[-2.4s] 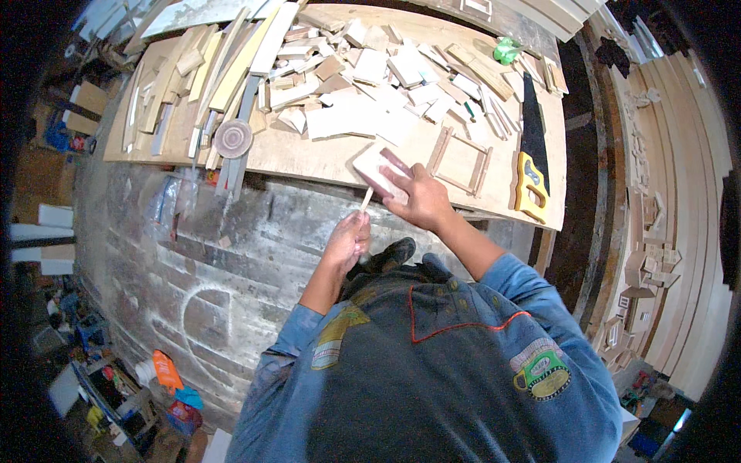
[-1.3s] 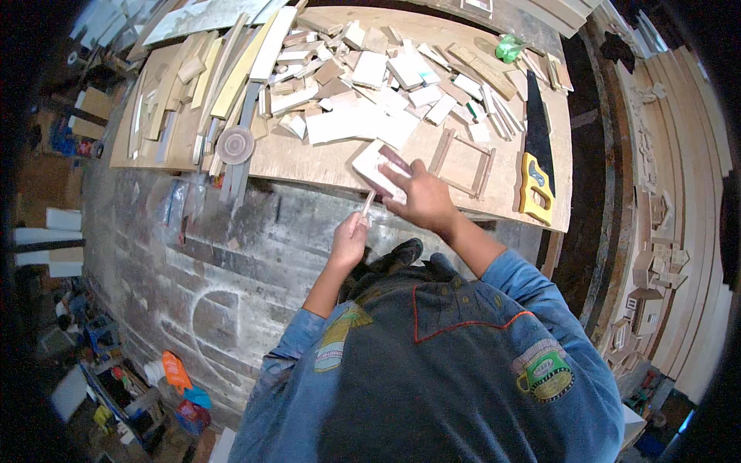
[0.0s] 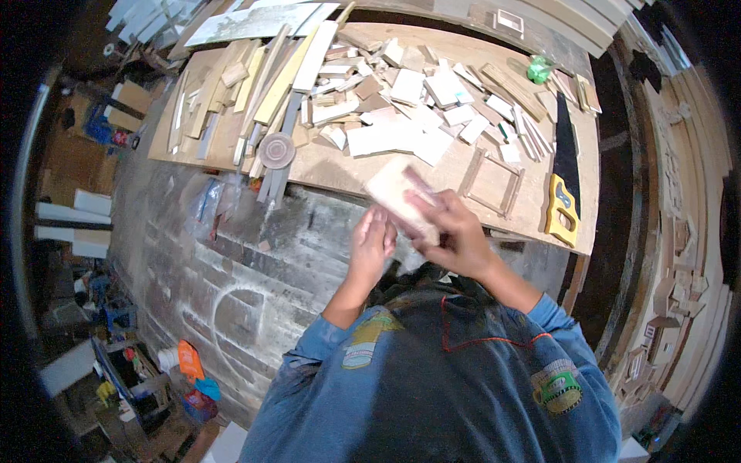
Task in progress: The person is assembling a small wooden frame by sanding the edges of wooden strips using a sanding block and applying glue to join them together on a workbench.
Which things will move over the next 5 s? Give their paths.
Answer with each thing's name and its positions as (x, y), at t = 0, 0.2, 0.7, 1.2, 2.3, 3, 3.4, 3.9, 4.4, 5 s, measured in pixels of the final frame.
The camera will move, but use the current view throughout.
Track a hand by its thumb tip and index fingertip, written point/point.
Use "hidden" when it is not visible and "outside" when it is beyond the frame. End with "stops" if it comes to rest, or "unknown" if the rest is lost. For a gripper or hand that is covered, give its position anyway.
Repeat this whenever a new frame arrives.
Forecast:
wooden sanding block with reddish sandpaper: (404, 199) (441, 153) (411, 204) (432, 211) (424, 186) (419, 200) (419, 201) (421, 193) (416, 164) (392, 174)
thin wooden strip: (375, 220) (396, 225) (380, 225) (340, 180) (362, 211) (400, 221) (397, 230) (395, 223) (374, 214) (375, 213)
left hand: (374, 210)/(387, 212) (383, 222)/(398, 233) (353, 220)/(373, 225) (328, 184)/(331, 170) (353, 196)/(374, 196) (407, 224)/(407, 210) (398, 224)/(405, 226) (392, 232)/(399, 235) (361, 240)/(372, 243) (363, 239)/(372, 230)
right hand: (419, 242)/(412, 195) (441, 192)/(439, 150) (434, 253)/(418, 189) (459, 221)/(424, 212) (432, 219)/(435, 165) (418, 237)/(425, 193) (420, 236)/(421, 196) (423, 231)/(421, 192) (418, 202)/(418, 161) (409, 203)/(398, 166)

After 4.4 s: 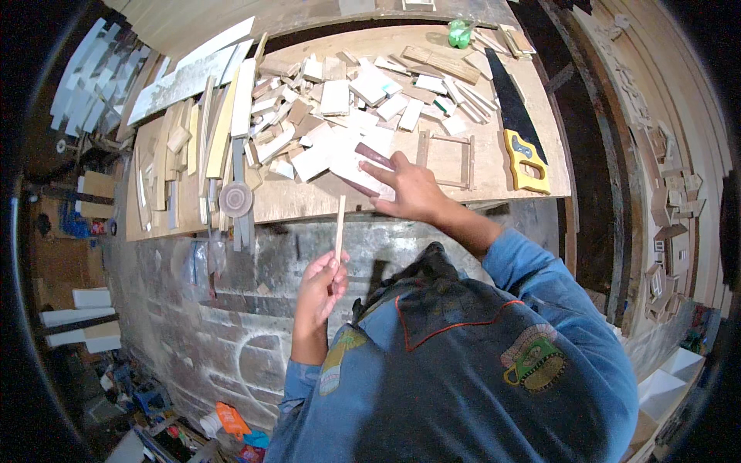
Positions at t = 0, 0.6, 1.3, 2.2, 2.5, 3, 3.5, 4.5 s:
wooden sanding block with reddish sandpaper: (364, 169) (346, 185) (356, 190) stops
thin wooden strip: (339, 229) (340, 228) (400, 230) (451, 183) (444, 184) (444, 170) (415, 166) (416, 152)
left hand: (334, 257)/(346, 257) (337, 256)/(343, 244) (377, 244)/(379, 233) (423, 186)/(427, 174) (415, 185)/(417, 172) (418, 169)/(414, 163) (412, 162)/(413, 163) (413, 152)/(417, 148)
right hand: (377, 203)/(365, 165) (373, 207)/(350, 175) (430, 233)/(422, 212) (481, 195)/(480, 186) (474, 194)/(472, 186) (476, 184)/(477, 175) (475, 122)/(477, 116) (475, 17)/(475, 17)

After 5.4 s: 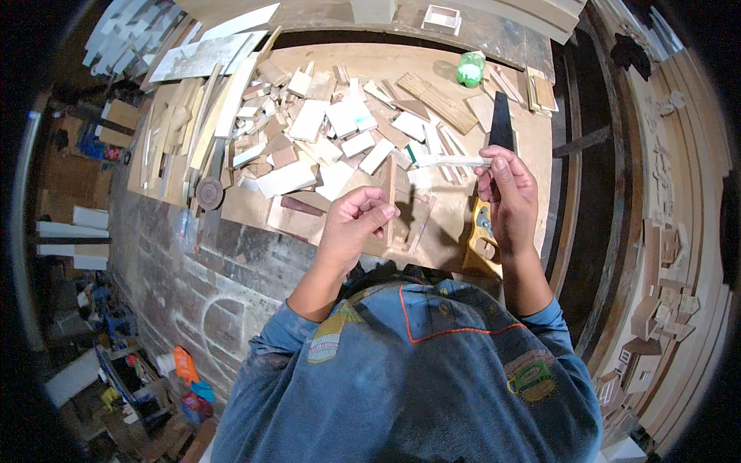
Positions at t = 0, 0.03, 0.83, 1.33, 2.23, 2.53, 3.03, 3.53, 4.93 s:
thin wooden strip: (390, 201) (389, 203) (390, 222) (392, 220) (367, 183) (367, 187) (366, 184) (369, 185) (376, 200)
flat glue applicator stick: (454, 161) (454, 163) (425, 181) (429, 177) (415, 217) (420, 219) (411, 219) (410, 228) hidden
left hand: (387, 206)/(389, 196) (385, 206)/(389, 196) (382, 214)/(397, 213) (383, 216)/(400, 215) (361, 189)/(373, 180) (358, 190)/(369, 180) (358, 186)/(367, 181) (359, 183)/(370, 177) (373, 202)/(368, 197)
right hand: (499, 158)/(480, 152) (498, 159)/(480, 153) (455, 193)/(448, 182) (459, 194)/(455, 181) (453, 210)/(442, 211) (452, 211)/(445, 210) (450, 233)/(444, 221) (450, 228)/(444, 218) (517, 122)/(519, 109)

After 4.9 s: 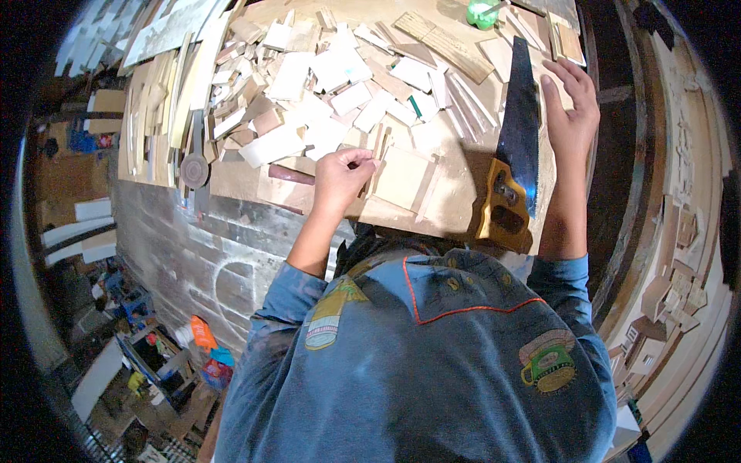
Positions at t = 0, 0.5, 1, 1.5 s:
right hand: (546, 77)/(549, 62) (574, 135)/(576, 121) (578, 142)/(580, 128) (586, 156)/(590, 142)

